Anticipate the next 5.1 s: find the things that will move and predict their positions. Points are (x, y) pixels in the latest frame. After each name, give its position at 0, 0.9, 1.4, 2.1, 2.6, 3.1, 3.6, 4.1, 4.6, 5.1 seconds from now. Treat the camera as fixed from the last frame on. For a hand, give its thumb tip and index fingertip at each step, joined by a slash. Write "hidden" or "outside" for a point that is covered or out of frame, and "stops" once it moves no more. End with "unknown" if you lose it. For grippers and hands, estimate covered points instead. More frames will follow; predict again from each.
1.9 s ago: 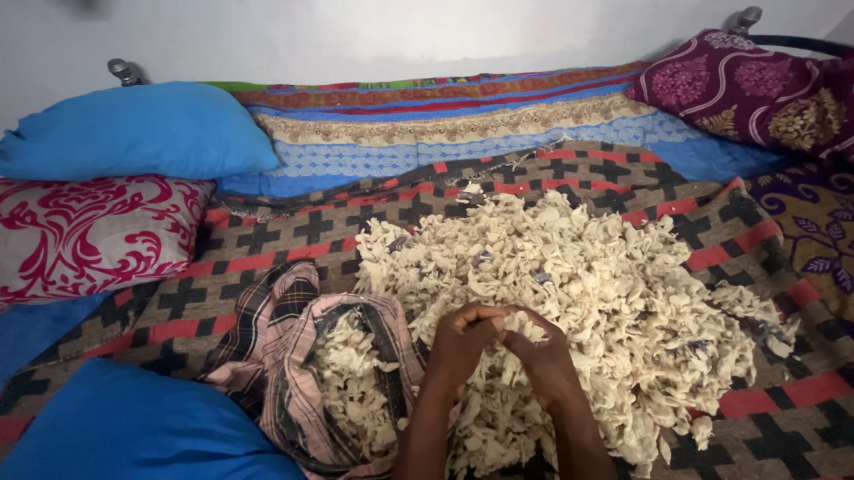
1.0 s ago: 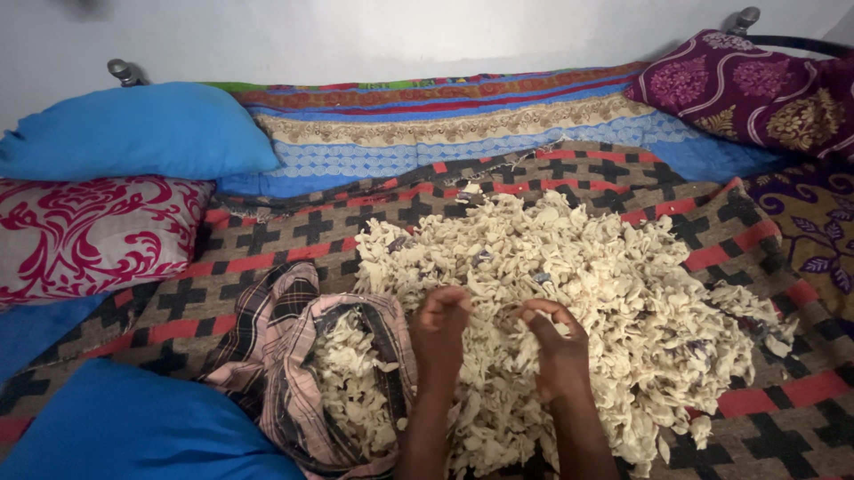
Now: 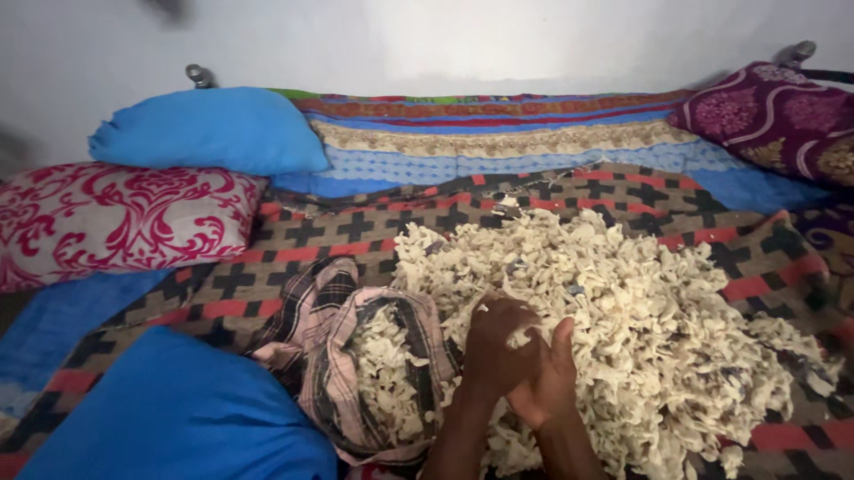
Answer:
handful of cream cotton stuffing: (524, 336) (494, 337) (413, 334) (382, 321) hidden hidden hidden hidden hidden hidden
handful of cream cotton stuffing: hidden hidden hidden hidden hidden hidden hidden (552, 326) (576, 325) (571, 329)
left hand: (534, 332)/(534, 318) (492, 349)/(514, 326) (424, 340)/(422, 325) (394, 326)/(375, 305) (406, 323)/(386, 308) (459, 311)/(461, 302) (513, 334)/(508, 290) (540, 338)/(540, 321) (531, 323)/(528, 323) (524, 316)/(524, 299)
right hand: (575, 322)/(502, 305) (503, 338)/(500, 324) (460, 366)/(464, 339) (459, 384)/(452, 385) (468, 370)/(468, 374) (544, 324)/(542, 319) (548, 322)/(547, 311) (566, 324)/(568, 314) (596, 330)/(598, 317) (593, 332)/(592, 317)

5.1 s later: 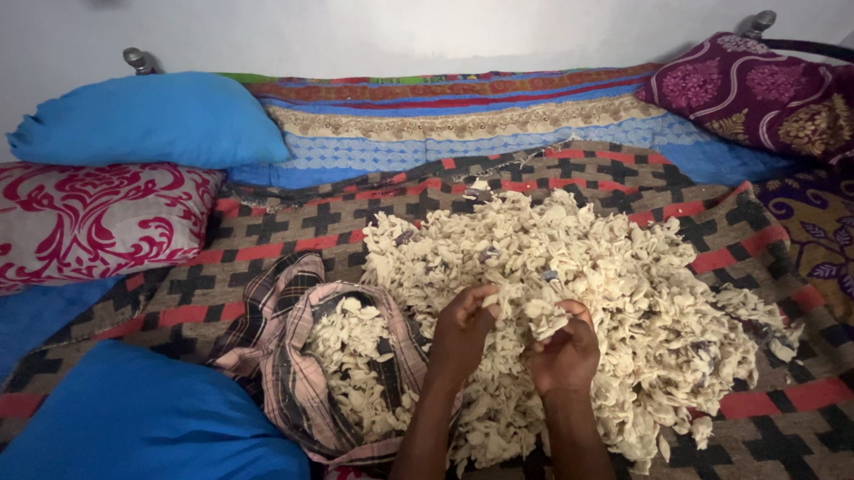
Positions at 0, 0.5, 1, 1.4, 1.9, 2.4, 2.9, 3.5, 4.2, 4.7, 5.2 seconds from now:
handful of cream cotton stuffing: (544, 317) (517, 322) (502, 320) (500, 315) (503, 315) (500, 309) (494, 313) (492, 313) (493, 312) (519, 316) (508, 315)
left hand: (496, 308)/(496, 290) (520, 328)/(507, 293) (510, 324)/(502, 310) (500, 316)/(499, 304) (508, 314)/(505, 309) (489, 306)/(485, 294) (490, 312)/(491, 299) (486, 313)/(487, 303) (482, 321)/(491, 294) (474, 305)/(471, 294) (484, 309)/(481, 301)
right hand: (566, 320)/(564, 304) (541, 316)/(530, 313) (520, 306)/(510, 308) (515, 311)/(511, 303) (518, 312)/(513, 304) (521, 307)/(521, 301) (510, 310)/(505, 310) (512, 307)/(505, 312) (515, 317)/(506, 307) (539, 311)/(531, 300) (537, 305)/(528, 297)

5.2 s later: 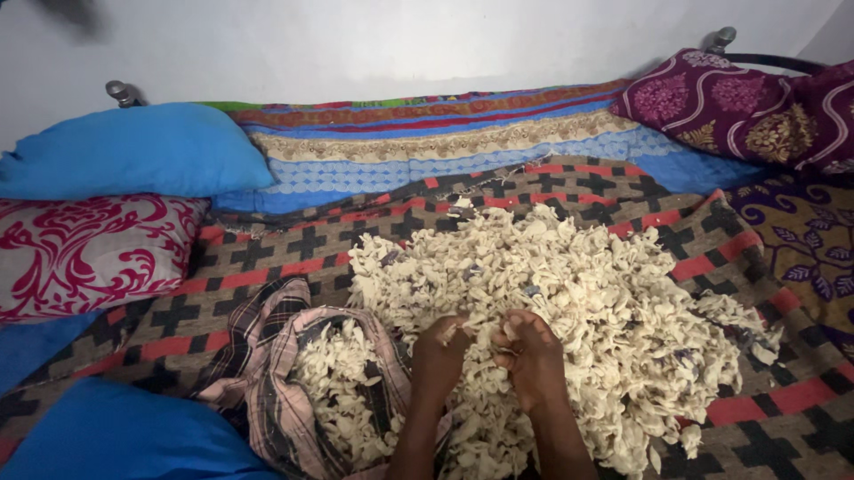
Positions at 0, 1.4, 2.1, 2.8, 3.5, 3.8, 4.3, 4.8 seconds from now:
handful of cream cotton stuffing: (491, 332) (480, 330) (486, 334) (479, 333) (483, 331) (523, 329) (482, 332) (482, 327)
left hand: (468, 327)/(465, 319) (476, 330)/(481, 324) (468, 318)/(478, 334) (482, 336)/(480, 323) (482, 334)/(482, 336) (473, 334)/(474, 326) (473, 321)/(473, 316) (476, 323)/(483, 305)
right hand: (519, 320)/(510, 313) (481, 336)/(477, 338) (477, 343)/(483, 310) (482, 331)/(473, 330) (487, 328)/(485, 334) (527, 314)/(523, 319) (493, 327)/(487, 334) (490, 330)/(482, 330)

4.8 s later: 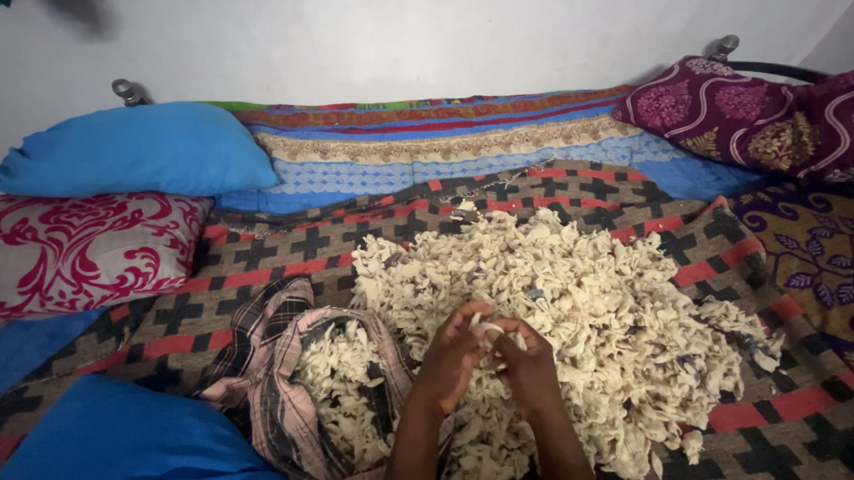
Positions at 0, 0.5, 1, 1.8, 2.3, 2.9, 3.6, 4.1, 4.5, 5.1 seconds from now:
handful of cream cotton stuffing: (487, 329) (490, 337) (484, 337) (489, 337) (493, 332) (494, 328) (522, 332) (498, 333) (506, 330) (491, 333)
left hand: (482, 326)/(488, 307) (487, 341)/(484, 324) (489, 339)/(484, 310) (492, 334)/(484, 322) (483, 329)/(483, 323) (476, 329)/(476, 315) (447, 316)/(453, 308) (479, 329)/(478, 309) (475, 336)/(474, 320) (488, 343)/(482, 332)
right hand: (495, 332)/(487, 333) (507, 325)/(497, 329) (478, 339)/(479, 319) (491, 334)/(487, 330) (511, 322)/(508, 326) (516, 320)/(509, 324) (505, 325)/(502, 327) (505, 327)/(501, 325) (530, 313)/(513, 328) (492, 330)/(491, 342)

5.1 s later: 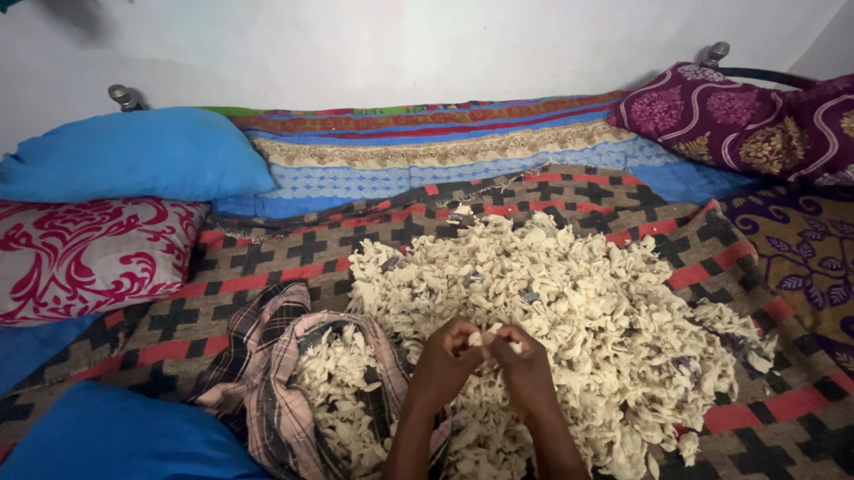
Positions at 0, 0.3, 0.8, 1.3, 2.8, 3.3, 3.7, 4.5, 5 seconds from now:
left hand: (484, 348)/(478, 337) (476, 335)/(480, 329) (465, 328)/(469, 315) (478, 336)/(476, 316) (480, 333)/(479, 315) (472, 331)/(465, 317) (486, 341)/(481, 341) (477, 335)/(478, 331) (464, 330)/(465, 320)
right hand: (487, 336)/(487, 348) (496, 336)/(499, 348) (514, 330)/(510, 327) (511, 333)/(500, 334) (484, 338)/(484, 336) (515, 337)/(510, 332) (496, 338)/(497, 334) (484, 353)/(485, 342) (498, 346)/(496, 343)

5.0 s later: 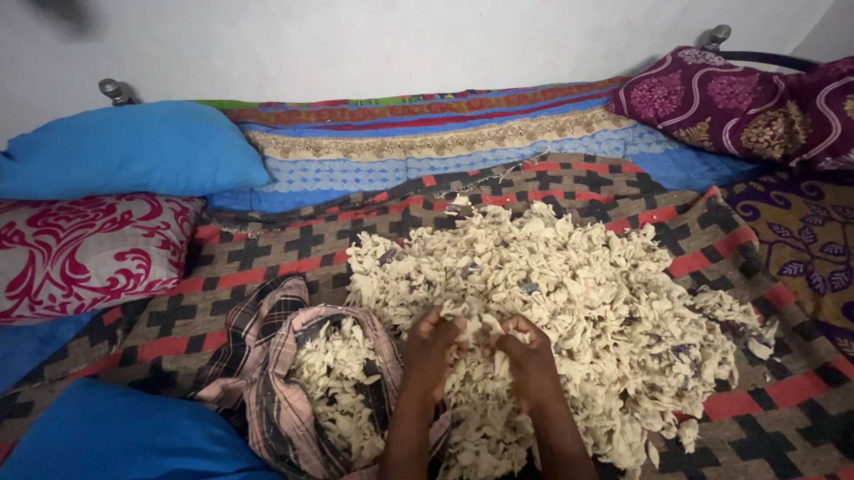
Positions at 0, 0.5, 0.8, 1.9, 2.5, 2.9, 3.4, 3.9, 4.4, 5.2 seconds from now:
handful of cream cotton stuffing: (482, 327) (492, 330) (492, 326) (488, 330) (486, 335) (523, 327) (537, 333) (532, 331) (501, 328) (505, 331)
left hand: (461, 321)/(462, 311) (490, 347)/(494, 332) (472, 330)/(470, 318) (469, 329)/(471, 320) (467, 330)/(464, 316) (458, 313)/(461, 306) (457, 342)/(451, 316) (456, 354)/(461, 331) (471, 329)/(471, 314) (476, 331)/(474, 327)
right hand: (495, 336)/(493, 333) (488, 329)/(488, 318) (496, 323)/(494, 315) (478, 334)/(474, 321) (474, 347)/(475, 320) (497, 322)/(500, 316) (512, 322)/(516, 327) (506, 331)/(509, 314) (489, 332)/(493, 323) (497, 329)/(499, 320)

